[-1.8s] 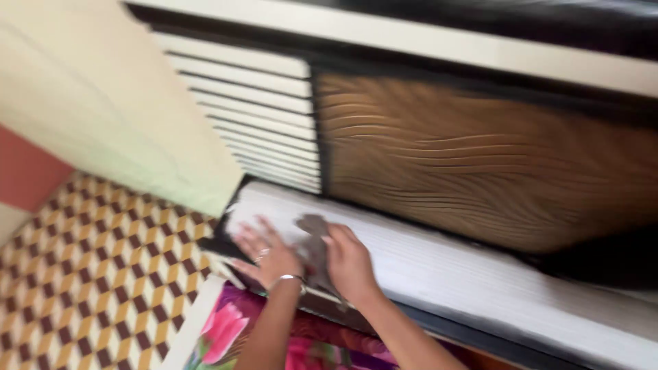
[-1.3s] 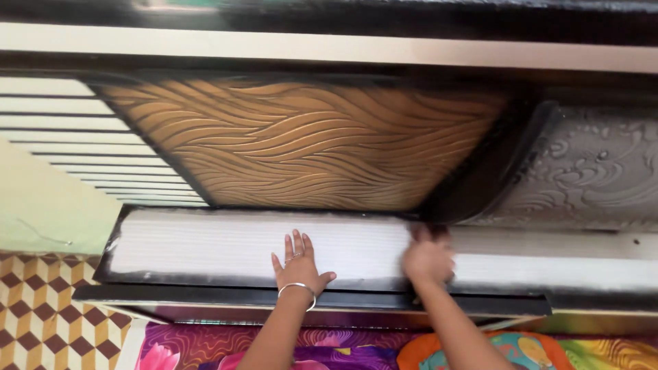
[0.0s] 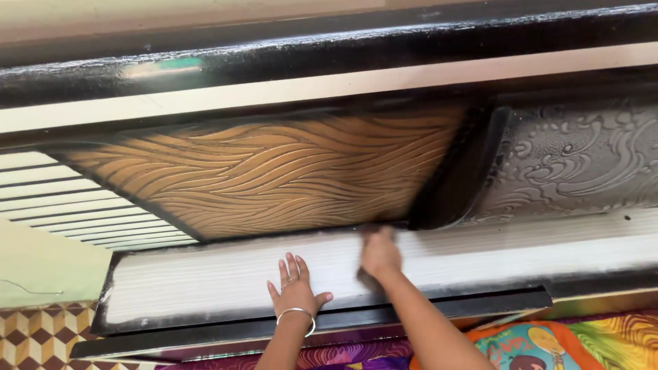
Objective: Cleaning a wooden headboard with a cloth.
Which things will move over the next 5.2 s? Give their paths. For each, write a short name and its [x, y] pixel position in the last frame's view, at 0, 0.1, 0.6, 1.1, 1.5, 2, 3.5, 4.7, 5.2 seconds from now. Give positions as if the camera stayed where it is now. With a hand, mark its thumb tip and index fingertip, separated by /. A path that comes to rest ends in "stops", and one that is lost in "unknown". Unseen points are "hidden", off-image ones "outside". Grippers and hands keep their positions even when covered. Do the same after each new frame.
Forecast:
grey-brown cleaning cloth: [372, 252] [349, 271] [342, 247] [340, 256] [237, 256] [294, 281] [212, 320] [298, 217] [440, 26]
left hand: [332, 300]/[298, 258] [332, 300]/[298, 258] [325, 304]/[293, 259] [174, 311]/[131, 320] [192, 312]/[150, 301] [143, 337]/[94, 362] [128, 332]/[88, 365] [130, 187]/[95, 156] [35, 78]/[54, 95]
right hand: [372, 242]/[372, 241] [359, 250]/[358, 247] [334, 250]/[337, 241] [331, 274]/[331, 247] [237, 278]/[223, 250] [303, 301]/[283, 284] [222, 336]/[201, 330] [332, 244]/[306, 223] [432, 44]/[452, 39]

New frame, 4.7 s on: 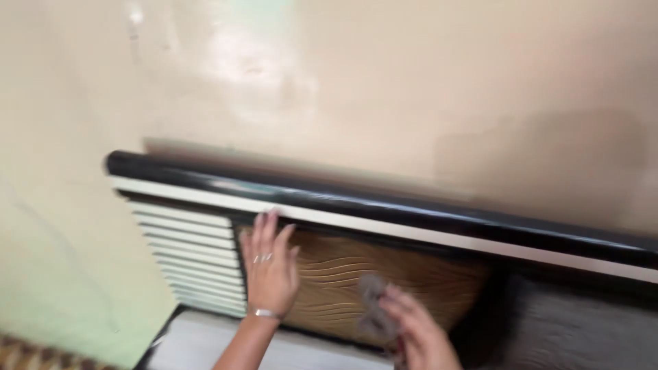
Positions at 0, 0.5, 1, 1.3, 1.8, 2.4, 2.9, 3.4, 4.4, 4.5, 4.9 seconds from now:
grey-brown cleaning cloth: [378, 312] [526, 220] [283, 180] [424, 202] [232, 172] [173, 233] [141, 237] [209, 236] [164, 249] [176, 261] [259, 269]
left hand: [290, 249]/[284, 224] [286, 178]/[277, 184] [248, 166]/[246, 171] [187, 164]/[176, 164] [88, 136]/[138, 149] [69, 135]/[128, 154] [82, 159]/[124, 159] [116, 210]/[152, 219] [130, 215]/[160, 226] [147, 226]/[164, 236] [154, 243]/[176, 251]
right hand: [402, 347]/[384, 320] [521, 228]/[532, 229] [280, 197]/[285, 183] [407, 206]/[417, 191] [203, 173]/[212, 161] [183, 251]/[168, 230] [154, 255]/[141, 231] [217, 250]/[206, 233] [180, 264]/[169, 247] [178, 280]/[169, 262] [269, 283]/[249, 269]

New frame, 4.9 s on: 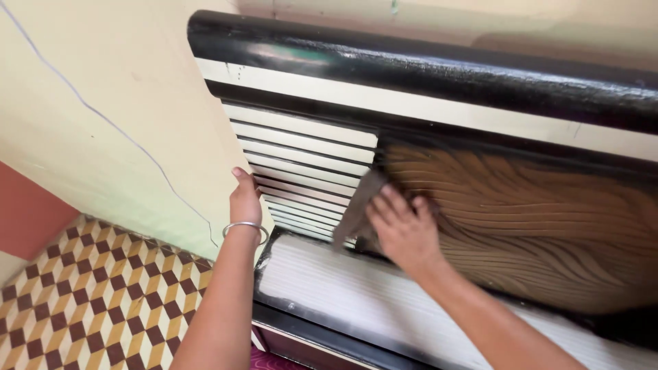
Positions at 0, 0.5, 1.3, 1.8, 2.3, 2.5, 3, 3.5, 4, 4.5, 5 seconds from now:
grey-brown cleaning cloth: [370, 208] [301, 231] [279, 213] [306, 157] [359, 231] [384, 176] [265, 210] [366, 249] [409, 330] [425, 295] [453, 303]
left hand: [238, 170]/[260, 179] [242, 171]/[260, 178] [222, 174]/[259, 180] [228, 175]/[257, 182] [250, 183]/[249, 177] [230, 177]/[245, 173] [209, 208]/[242, 204] [283, 253]/[305, 254] [400, 277]/[406, 277] [414, 284]/[410, 273] [424, 302]/[414, 288]
right hand: [384, 226]/[357, 207] [325, 249]/[307, 233] [298, 231]/[285, 213] [314, 178]/[305, 158] [380, 246]/[356, 227] [384, 199]/[377, 182] [278, 223]/[265, 205] [367, 264]/[361, 254] [414, 287]/[401, 269] [439, 307]/[441, 280] [475, 277]/[467, 280]

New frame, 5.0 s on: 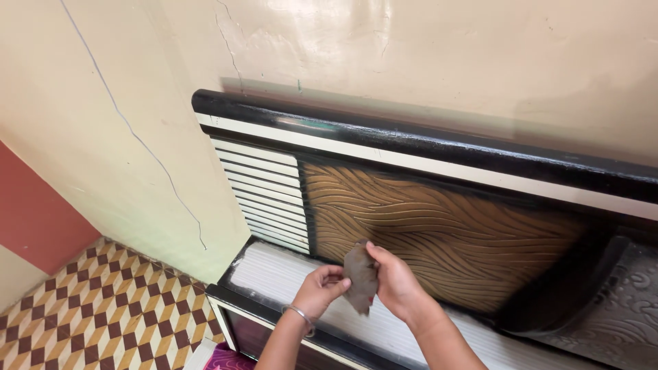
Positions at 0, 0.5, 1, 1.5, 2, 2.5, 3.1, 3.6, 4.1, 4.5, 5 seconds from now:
grey-brown cleaning cloth: [361, 276] [353, 277] [385, 259] [381, 190] [382, 222] [322, 201] [373, 192] [421, 209] [511, 256] [530, 257] [419, 258]
left hand: [346, 279]/[343, 273] [336, 261]/[345, 268] [354, 249]/[345, 252] [320, 150]/[317, 116] [320, 152]/[312, 115] [320, 147]/[311, 116] [306, 140]/[305, 108] [372, 176]/[368, 137] [470, 254]/[484, 221] [463, 261]/[462, 244] [343, 245]/[343, 248]
right hand: [367, 251]/[364, 254] [359, 256]/[369, 250] [387, 248]/[386, 236] [348, 200]/[358, 177] [367, 237]/[353, 220] [290, 205]/[287, 195] [347, 206]/[349, 184] [394, 219]/[397, 205] [488, 250]/[527, 244] [501, 264]/[527, 242] [414, 268]/[404, 249]

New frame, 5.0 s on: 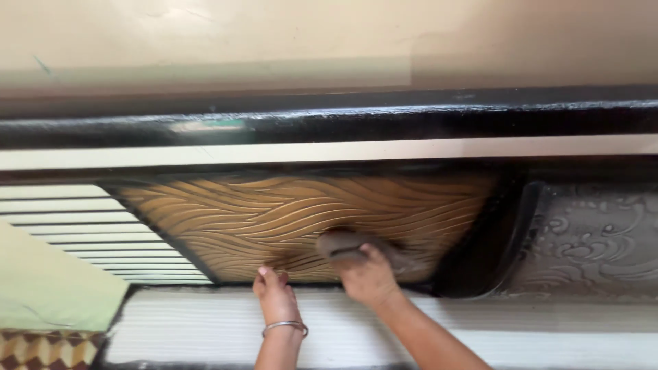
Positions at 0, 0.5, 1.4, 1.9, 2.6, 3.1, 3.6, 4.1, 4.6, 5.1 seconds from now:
grey-brown cleaning cloth: [356, 251] [343, 201] [210, 212] [329, 254] [371, 211] [414, 250] [452, 190] [384, 230] [330, 279] [421, 343]
left hand: [263, 266]/[267, 265] [207, 273]/[230, 262] [151, 284]/[184, 274] [203, 278]/[230, 276] [365, 270]/[339, 227] [425, 289]/[435, 249] [452, 240]/[458, 193] [385, 283]/[360, 246] [308, 315]/[278, 299] [305, 335]/[294, 311]
right hand: [353, 263]/[336, 246] [316, 217]/[316, 190] [208, 236]/[191, 217] [326, 263]/[307, 249] [341, 230]/[343, 206] [384, 243]/[397, 215] [382, 256]/[386, 229] [358, 250]/[352, 223] [318, 300]/[306, 286] [410, 328]/[400, 300]

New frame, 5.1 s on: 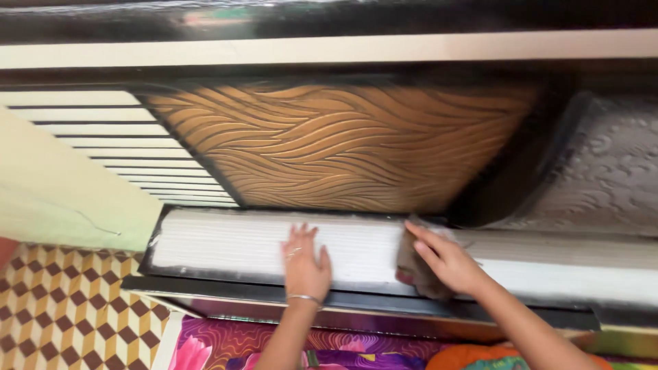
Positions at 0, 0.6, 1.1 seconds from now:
grey-brown cleaning cloth: [426, 259] [275, 239] [154, 255]
left hand: [320, 249]/[310, 229] [198, 273]/[167, 274] [188, 289]/[182, 280]
right hand: [416, 246]/[409, 224] [259, 261]/[248, 236] [126, 258]/[115, 259]

